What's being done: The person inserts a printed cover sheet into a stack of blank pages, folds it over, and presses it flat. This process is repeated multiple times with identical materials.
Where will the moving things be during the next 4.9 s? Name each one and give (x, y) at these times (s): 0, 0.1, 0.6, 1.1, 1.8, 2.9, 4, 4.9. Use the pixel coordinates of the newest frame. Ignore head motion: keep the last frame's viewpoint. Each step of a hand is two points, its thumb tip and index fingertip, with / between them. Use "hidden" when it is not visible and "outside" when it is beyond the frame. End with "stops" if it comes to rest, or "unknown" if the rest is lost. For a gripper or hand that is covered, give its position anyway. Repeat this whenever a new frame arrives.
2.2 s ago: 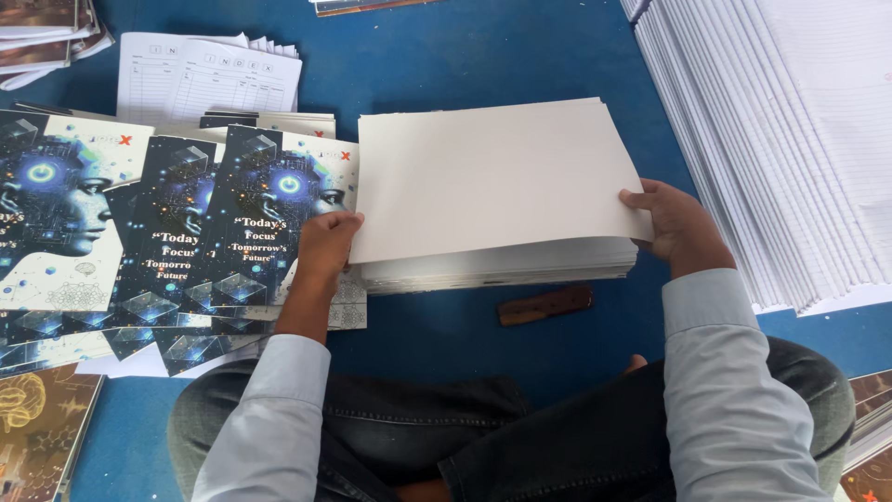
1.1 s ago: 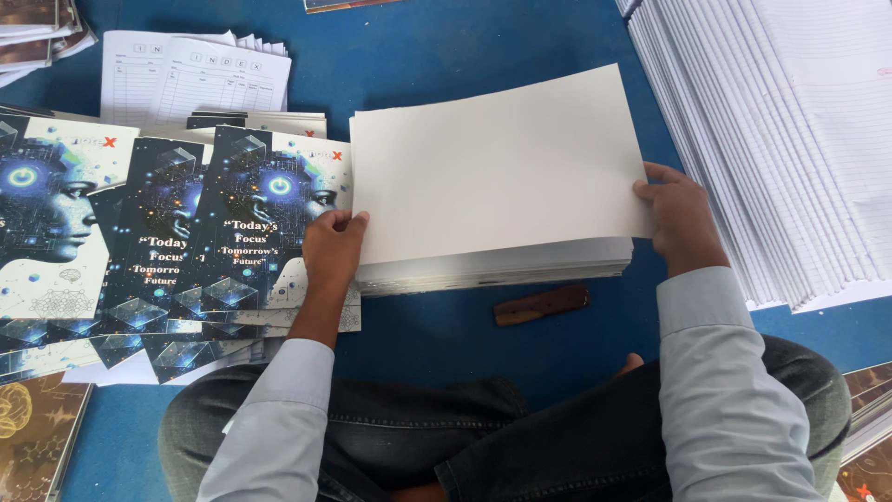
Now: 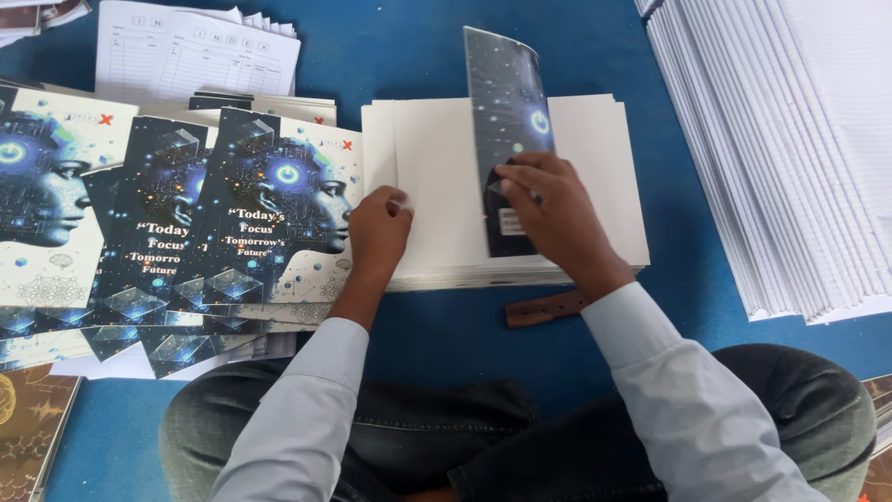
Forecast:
printed cover sheet: (495, 160) (484, 161) (465, 154) (482, 169) (476, 176) (474, 179) (480, 187) (478, 185)
brown wooden creasing block: (546, 308) (546, 308) (546, 308) (546, 308) (546, 308) (546, 308) (542, 312) (532, 242)
left hand: (409, 209)/(404, 199) (409, 211)/(405, 210) (421, 204)/(411, 220) (428, 212)/(402, 189) (413, 205)/(409, 197) (404, 201)/(407, 192) (468, 247)/(462, 182) (469, 223)/(488, 172)
right hand: (506, 183)/(500, 170) (489, 190)/(481, 180) (459, 176)/(454, 163) (498, 168)/(520, 121) (482, 174)/(508, 133) (476, 181)/(502, 146) (544, 301)/(541, 286) (546, 251)/(533, 231)

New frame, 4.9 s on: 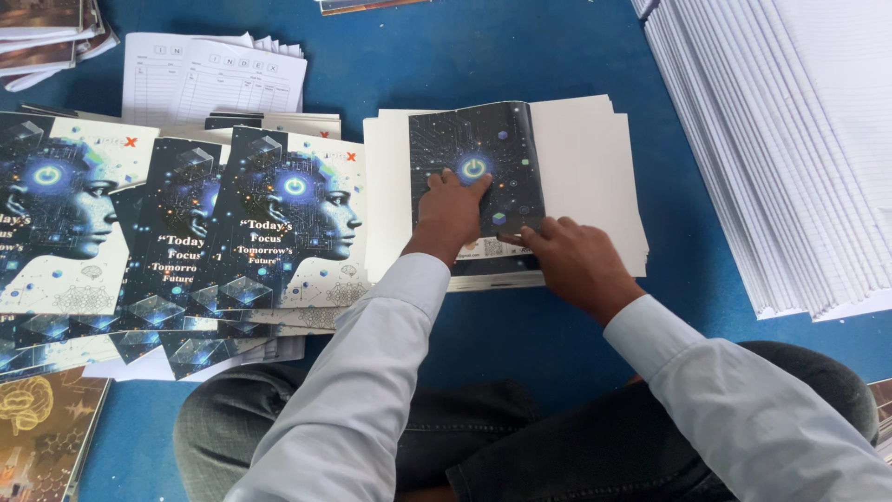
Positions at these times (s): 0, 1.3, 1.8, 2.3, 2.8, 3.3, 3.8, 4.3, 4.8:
printed cover sheet: (477, 188) (476, 194) (475, 189) (478, 193) (480, 192) (474, 161) (393, 161) (234, 208) (236, 218)
brown wooden creasing block: (532, 243) (516, 124) (549, 239) (543, 299) stops
left hand: (469, 225)/(486, 175) (466, 227)/(484, 184) (465, 218)/(458, 187) (466, 226)/(458, 183) (463, 225)/(464, 207) (538, 181)/(488, 165) (359, 162)/(349, 137) (151, 234)/(173, 214) (208, 264)/(186, 226)
right hand: (543, 250)/(530, 230) (534, 123)/(524, 120) (548, 240)/(533, 232) (555, 302)/(539, 297) (540, 242)/(558, 220) (563, 199)/(525, 190) (577, 219)/(611, 197) (592, 235)/(631, 228) (587, 228)/(632, 220)

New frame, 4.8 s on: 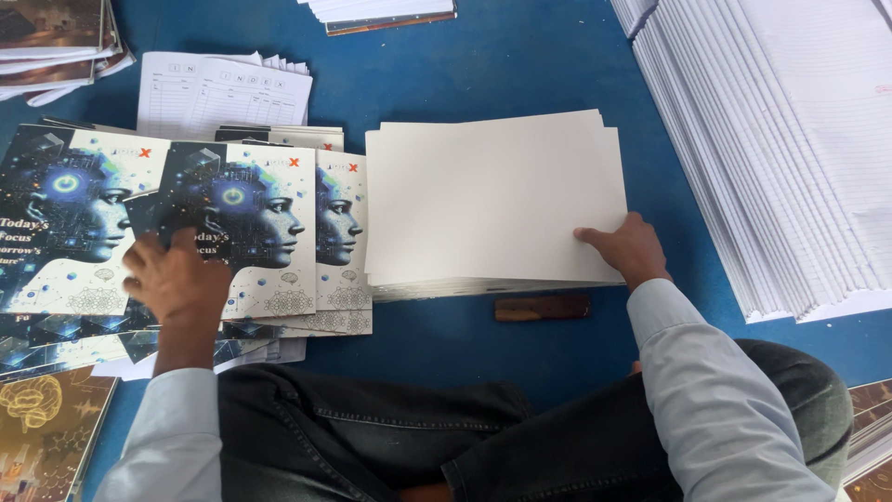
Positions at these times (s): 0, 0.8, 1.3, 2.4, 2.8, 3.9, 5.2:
printed cover sheet: (240, 227) (293, 241) stops
printed cover sheet: (495, 198) (493, 192) (514, 187) (462, 181) (465, 186) stops
left hand: (212, 270)/(192, 234) (369, 223)/(351, 210) (401, 218)/(394, 211) (432, 216)/(418, 224) (431, 218)/(414, 214) (419, 222)/(412, 216) (424, 222)/(425, 217)
right hand: (576, 234)/(621, 227) (619, 193)/(633, 181) (639, 145)/(625, 148) (471, 209)/(456, 198) (488, 189)/(504, 145) (478, 199)/(495, 158) (477, 199)/(496, 164)

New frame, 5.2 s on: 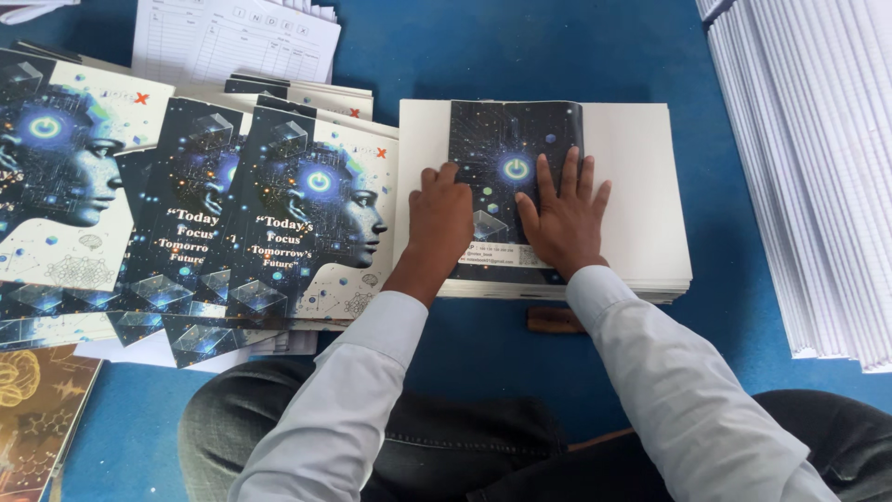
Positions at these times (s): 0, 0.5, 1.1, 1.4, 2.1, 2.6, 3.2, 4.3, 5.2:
printed cover sheet: (514, 191) (516, 195) (517, 200) (517, 198) (515, 194) (514, 199) (519, 199) (523, 201) (504, 155)
brown wooden creasing block: (557, 321) (557, 321) (560, 326) (549, 315) (567, 214) (562, 135) (566, 169) (580, 322) (580, 322)
left hand: (461, 216)/(462, 210) (489, 244)/(479, 208) (490, 230)/(502, 196) (495, 225)/(505, 195) (508, 271)/(521, 195) (506, 270)/(518, 195) (511, 266)/(522, 194) (514, 272)/(526, 199) (532, 212)/(524, 147)
right hand: (520, 197)/(544, 160) (562, 219)/(571, 215) (573, 320)/(569, 319) (570, 325)/(555, 314) (580, 229)/(578, 218) (585, 137)/(560, 120) (589, 171)/(579, 171) (578, 277)/(602, 246) (623, 221)/(580, 227)

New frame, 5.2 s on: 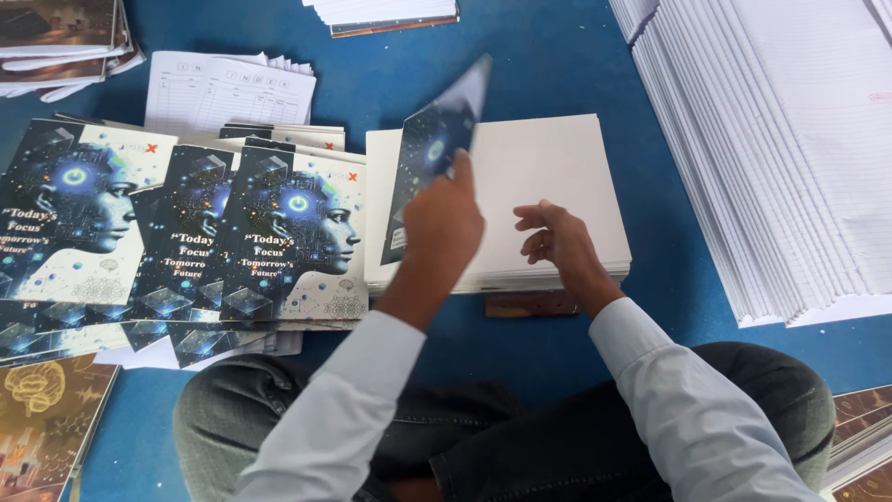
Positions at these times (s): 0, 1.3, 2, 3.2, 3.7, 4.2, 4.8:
printed cover sheet: (435, 156) (292, 215) stops
printed cover sheet: (509, 195) (488, 199) (493, 195) (516, 186) (491, 171) (474, 170) (472, 176)
left hand: (467, 204)/(454, 149) (299, 250)/(293, 225) (374, 233)/(365, 226) (424, 227)/(415, 222) (426, 237)/(419, 210) (442, 212)/(439, 222) (428, 214)/(408, 208)
right hand: (548, 205)/(518, 216) (579, 232)/(616, 229) (609, 207)/(626, 195) (627, 165)/(627, 151) (497, 187)/(493, 192) (454, 196)/(454, 197) (478, 185)/(497, 138)

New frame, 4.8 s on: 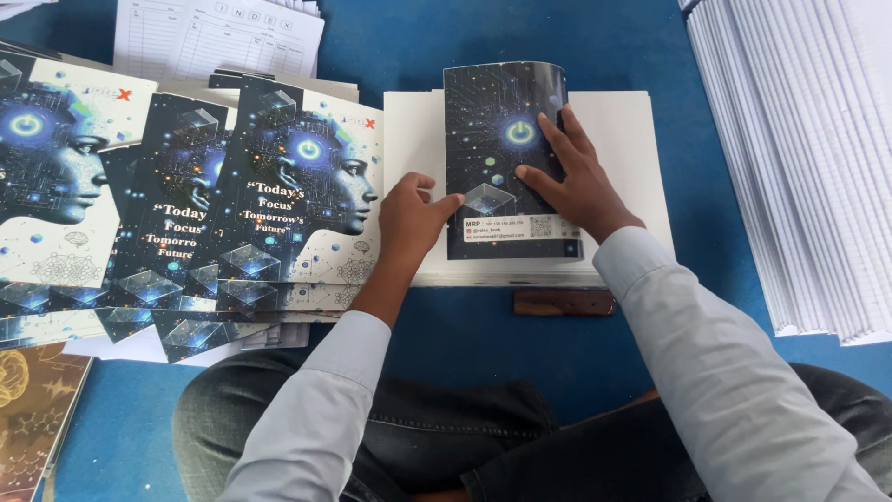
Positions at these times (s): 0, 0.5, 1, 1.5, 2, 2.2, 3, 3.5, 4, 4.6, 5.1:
printed cover sheet: (510, 160) (505, 169) (504, 174) (504, 175) (504, 176) (503, 178) stops
brown wooden creasing block: (563, 303) (563, 303) (563, 303) (563, 303) (563, 303) (563, 303) (563, 303) (547, 305) (540, 299) (550, 230) (548, 139)
left hand: (458, 199)/(433, 190) (440, 203)/(421, 178) (440, 204)/(422, 178) (436, 206)/(421, 177) (434, 207)/(424, 178) (439, 203)/(445, 188) (474, 226)/(471, 186) (475, 216)/(478, 198) (487, 224)/(512, 188) (492, 258)/(510, 196) (494, 258)/(510, 195)
right hand: (519, 171)/(541, 119) (504, 184)/(528, 130) (502, 190)/(526, 137) (503, 188)/(528, 137) (501, 189)/(527, 138) (502, 190)/(526, 143) (543, 196)/(554, 199) (564, 308)/(552, 298) (562, 313)/(555, 305) (570, 245)/(558, 224) (563, 155)/(554, 141)

